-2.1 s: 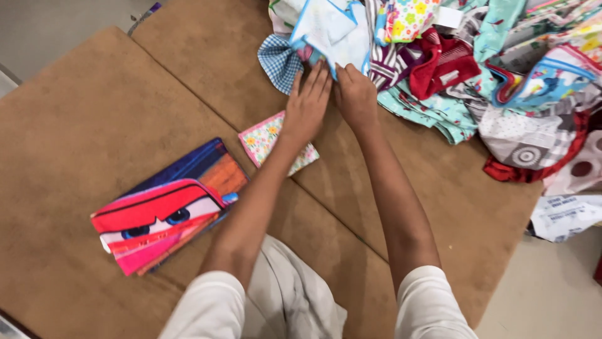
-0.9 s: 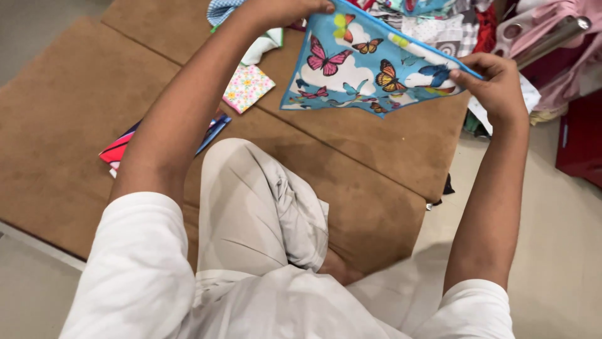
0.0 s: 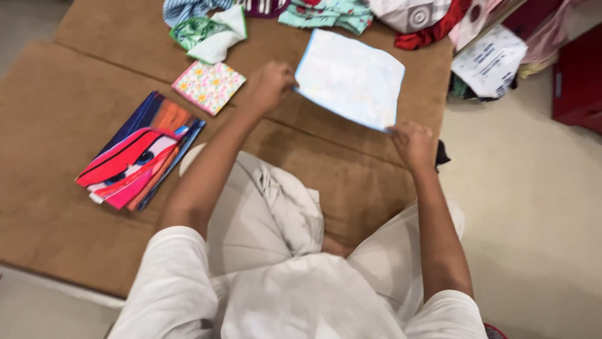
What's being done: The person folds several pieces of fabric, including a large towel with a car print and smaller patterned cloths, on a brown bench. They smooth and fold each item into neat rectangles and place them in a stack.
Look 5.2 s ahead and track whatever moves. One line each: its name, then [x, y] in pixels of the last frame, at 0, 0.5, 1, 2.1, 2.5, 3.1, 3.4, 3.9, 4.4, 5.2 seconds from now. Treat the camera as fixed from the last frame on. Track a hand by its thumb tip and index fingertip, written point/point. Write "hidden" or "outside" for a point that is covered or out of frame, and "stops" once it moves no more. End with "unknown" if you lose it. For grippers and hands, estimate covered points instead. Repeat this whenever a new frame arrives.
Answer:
blue butterfly-print cloth: [349, 79] [332, 133] [335, 130] [335, 130] [335, 130] [333, 120] [335, 116] [333, 136] [329, 142] [331, 140]
left hand: [289, 89]/[295, 87] [272, 162]/[272, 156] [309, 150]/[304, 129] [309, 150]/[305, 128] [300, 109]/[299, 98] [297, 66]/[299, 64] [298, 64]/[303, 60] [281, 119]/[283, 120] [275, 141]/[273, 142] [296, 135]/[293, 127]
right hand: [394, 136]/[391, 129] [362, 193]/[360, 191] [309, 146]/[311, 126] [347, 109]/[350, 95] [384, 121]/[387, 111] [387, 107]/[391, 104] [392, 106]/[395, 104] [379, 154]/[382, 152] [375, 176]/[373, 174] [351, 160]/[353, 149]

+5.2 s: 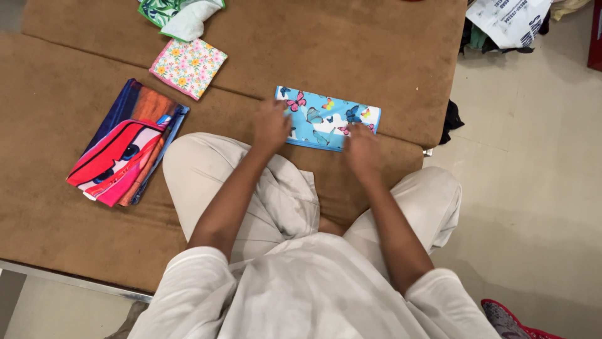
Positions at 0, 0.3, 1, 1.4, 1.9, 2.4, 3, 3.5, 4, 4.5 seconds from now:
blue butterfly-print cloth: [325, 121] [325, 121] [325, 121] [324, 121] [308, 121] [304, 121] [300, 120] [300, 120] [302, 123] [295, 102]
left hand: [288, 118]/[284, 109] [308, 121]/[306, 98] [285, 115]/[276, 95] [315, 145]/[319, 119] [308, 113]/[313, 108] [280, 116]/[277, 116] [295, 121]/[294, 101] [285, 126]/[284, 102] [291, 125]/[279, 121] [278, 104]/[269, 97]
right hand: [348, 140]/[350, 128] [307, 126]/[315, 104] [362, 128]/[382, 113] [364, 130]/[373, 129] [321, 112]/[329, 98] [281, 128]/[286, 119] [292, 120]/[296, 102] [307, 121]/[319, 101] [321, 125]/[326, 122] [324, 105]/[326, 99]

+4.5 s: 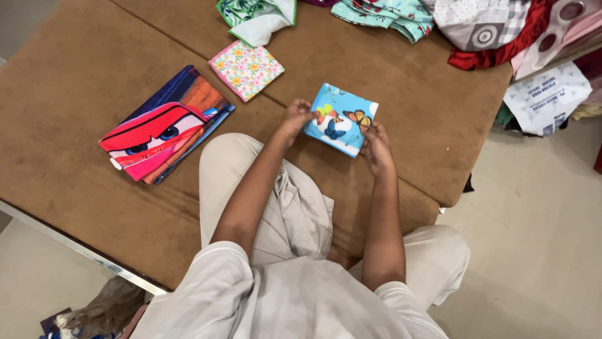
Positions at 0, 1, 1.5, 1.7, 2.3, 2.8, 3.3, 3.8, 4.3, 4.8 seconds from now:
blue butterfly-print cloth: [341, 119] [233, 61] [240, 60] [242, 61] stops
green leaf-print cloth: [257, 18] [257, 18] [257, 18] [257, 18] [257, 18] [257, 18] [254, 1] [257, 13] [243, 3] [293, 6]
left hand: [318, 115]/[311, 107] [224, 80]/[209, 67] [234, 80]/[220, 66] [235, 79]/[220, 63] [258, 83]/[243, 66] [265, 58]/[249, 31] [256, 27]/[256, 18] [257, 20]/[242, 23] [260, 9]/outside outside
right hand: [364, 129]/[366, 124] [246, 47]/[244, 41] [258, 46]/[259, 41] [260, 50]/[264, 43] [245, 61]/[239, 44] [260, 37]/[256, 17] [272, 15]/[270, 10] [275, 16]/[272, 11] [273, 23]/outside [328, 23]/[332, 6]

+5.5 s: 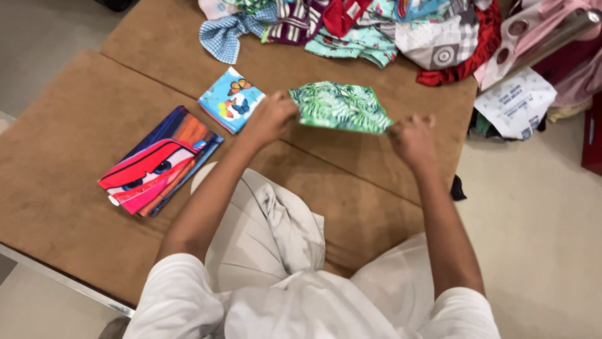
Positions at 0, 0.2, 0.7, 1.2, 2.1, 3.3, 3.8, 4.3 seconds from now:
green leaf-print cloth: [340, 107] [341, 141] [340, 155] [341, 158] [346, 149] [329, 126] [334, 139] [334, 171]
left hand: [289, 121]/[294, 118] [294, 164]/[299, 166] [307, 179]/[303, 177] [327, 180]/[324, 158] [302, 160]/[303, 157] [292, 137]/[279, 126] [287, 156]/[279, 150] [278, 185]/[287, 185]
right hand: [393, 135]/[390, 134] [386, 185]/[379, 178] [367, 200]/[365, 198] [346, 182]/[355, 164] [391, 187]/[393, 184] [360, 149]/[370, 154] [375, 186]/[380, 179] [380, 224]/[378, 224]

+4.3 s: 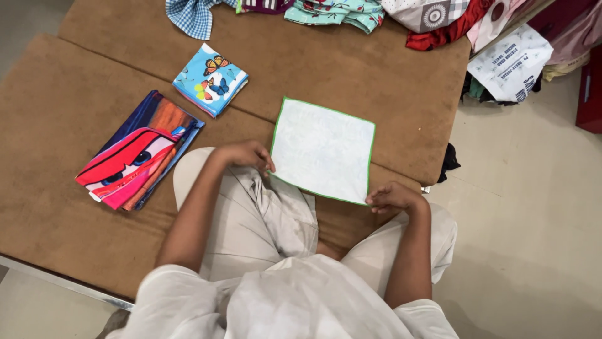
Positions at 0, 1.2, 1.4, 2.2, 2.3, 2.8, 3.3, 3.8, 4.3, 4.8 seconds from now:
green leaf-print cloth: [323, 150] [324, 127] [320, 126] [333, 129] [332, 134] [324, 136] [327, 132] [313, 122] [304, 126] [303, 123]
left hand: [266, 168]/[275, 167] [285, 95]/[283, 89] [287, 95]/[283, 91] [275, 134]/[284, 133] [275, 149]/[282, 145] [292, 131]/[288, 110] [289, 127]/[289, 110] [298, 116]/[304, 115] [280, 119]/[277, 118] [282, 130]/[286, 111]
right hand: [372, 202]/[370, 202] [371, 123]/[374, 117] [368, 126]/[373, 115] [381, 161]/[379, 156] [373, 165]/[372, 160] [323, 136]/[334, 119] [367, 149]/[382, 145] [303, 126]/[309, 112] [278, 144]/[281, 124] [302, 141]/[311, 123]

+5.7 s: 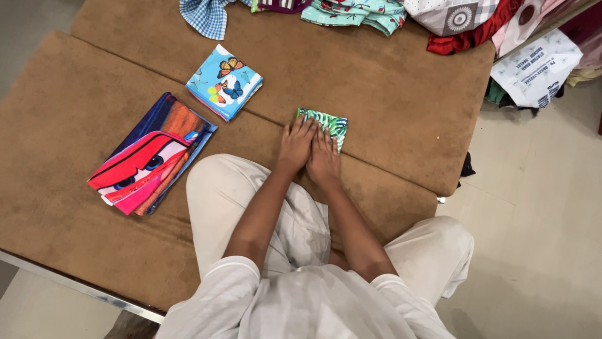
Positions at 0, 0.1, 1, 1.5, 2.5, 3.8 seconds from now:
green leaf-print cloth: [321, 132] [321, 132] [322, 137] [289, 103] [221, 85] [224, 86]
left hand: [309, 138]/[313, 121] [309, 141]/[314, 122] [302, 130]/[291, 130] [265, 109]/[268, 109] [210, 97]/[182, 84] [262, 73]/[250, 47]
right hand: [308, 150]/[315, 127] [309, 149]/[316, 128] [336, 138]/[333, 137] [308, 98]/[310, 87] [241, 72]/[231, 53] [275, 60]/[276, 36]

